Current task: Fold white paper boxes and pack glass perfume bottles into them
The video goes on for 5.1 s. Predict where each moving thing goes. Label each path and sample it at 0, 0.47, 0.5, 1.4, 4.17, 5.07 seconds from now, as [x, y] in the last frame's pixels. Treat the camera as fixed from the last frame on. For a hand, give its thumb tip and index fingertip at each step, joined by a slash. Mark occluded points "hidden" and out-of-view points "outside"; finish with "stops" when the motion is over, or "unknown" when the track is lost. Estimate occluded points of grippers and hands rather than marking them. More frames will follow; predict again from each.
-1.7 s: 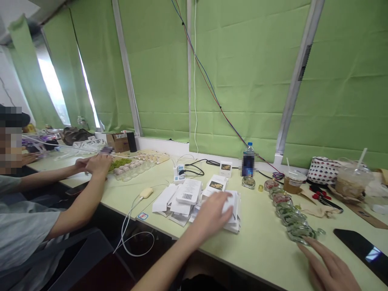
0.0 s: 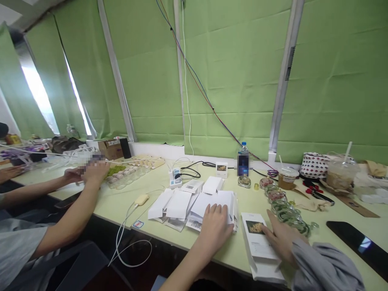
white perfume box with flower picture: [259, 242] [264, 262] stops
plain white cardboard box insert: [224, 205] [236, 208] [241, 210] [255, 234] [247, 234] [247, 226]
left hand: [229, 224]/[227, 212] [220, 211]/[226, 199] [224, 216]/[231, 203] [234, 213]/[244, 210] unknown
right hand: [265, 220]/[267, 210] [261, 211]/[253, 213] [263, 210]/[251, 213] [262, 215]/[256, 203] [260, 213]/[254, 203] [262, 218]/[259, 198]

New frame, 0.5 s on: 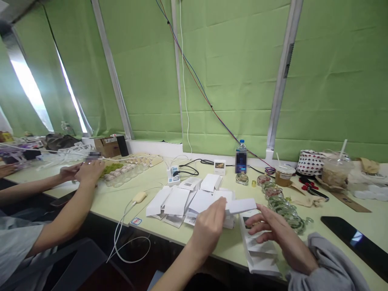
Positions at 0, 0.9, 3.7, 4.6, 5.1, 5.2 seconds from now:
plain white cardboard box insert: [238, 206] [251, 229] [244, 229] [243, 222] stops
left hand: [221, 212]/[228, 199] [231, 209]/[241, 206] unknown
right hand: [259, 205]/[248, 209] [259, 211]/[253, 199] [256, 209]/[251, 199] [258, 214]/[256, 195] [263, 220]/[256, 205] [264, 219]/[256, 206]

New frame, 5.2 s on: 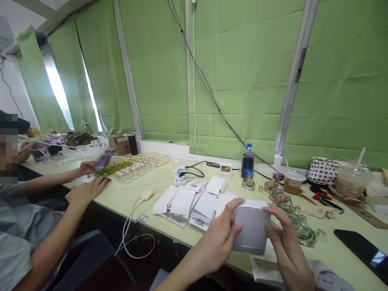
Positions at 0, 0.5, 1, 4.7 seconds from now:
plain white cardboard box insert: [250, 228] [252, 251] [250, 266] hidden
left hand: [241, 223]/[240, 200] [247, 238]/[252, 214] [250, 244]/[256, 231] unknown
right hand: [271, 225]/[263, 210] [266, 225]/[258, 218] [257, 239]/[245, 222] unknown

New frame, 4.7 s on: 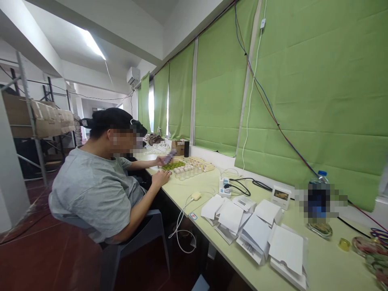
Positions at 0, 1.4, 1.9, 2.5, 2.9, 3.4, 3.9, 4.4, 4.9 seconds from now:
white perfume box with flower picture: hidden outside [316, 278] [331, 270] [290, 250] [294, 240] [320, 267] [327, 287] [337, 238]

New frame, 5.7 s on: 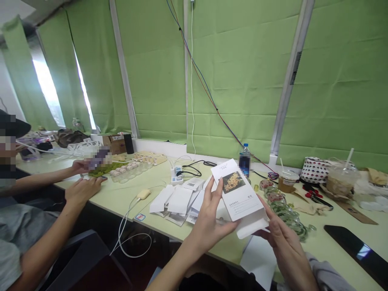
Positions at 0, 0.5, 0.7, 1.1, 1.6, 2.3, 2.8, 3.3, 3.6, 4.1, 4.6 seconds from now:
white perfume box with flower picture: [237, 194] [236, 195] [243, 201] [244, 201] [239, 198] [242, 196] [242, 199] [240, 197] [243, 200] stops
left hand: [237, 220]/[222, 180] [236, 222]/[220, 177] [239, 234]/[226, 182] [240, 241]/[227, 183] [238, 232]/[223, 180] [237, 233]/[225, 182] [235, 239]/[225, 183] [239, 233]/[224, 182] [240, 235]/[226, 183] [241, 239]/[226, 184] [242, 241]/[226, 183]
right hand: [267, 216]/[257, 199] [261, 221]/[255, 201] [261, 221]/[258, 199] [263, 224]/[260, 202] [271, 234]/[259, 200] [260, 222]/[257, 201] [264, 221]/[261, 202] [259, 221]/[257, 203] [257, 222]/[260, 200] [255, 225]/[258, 204] [258, 223]/[258, 205]

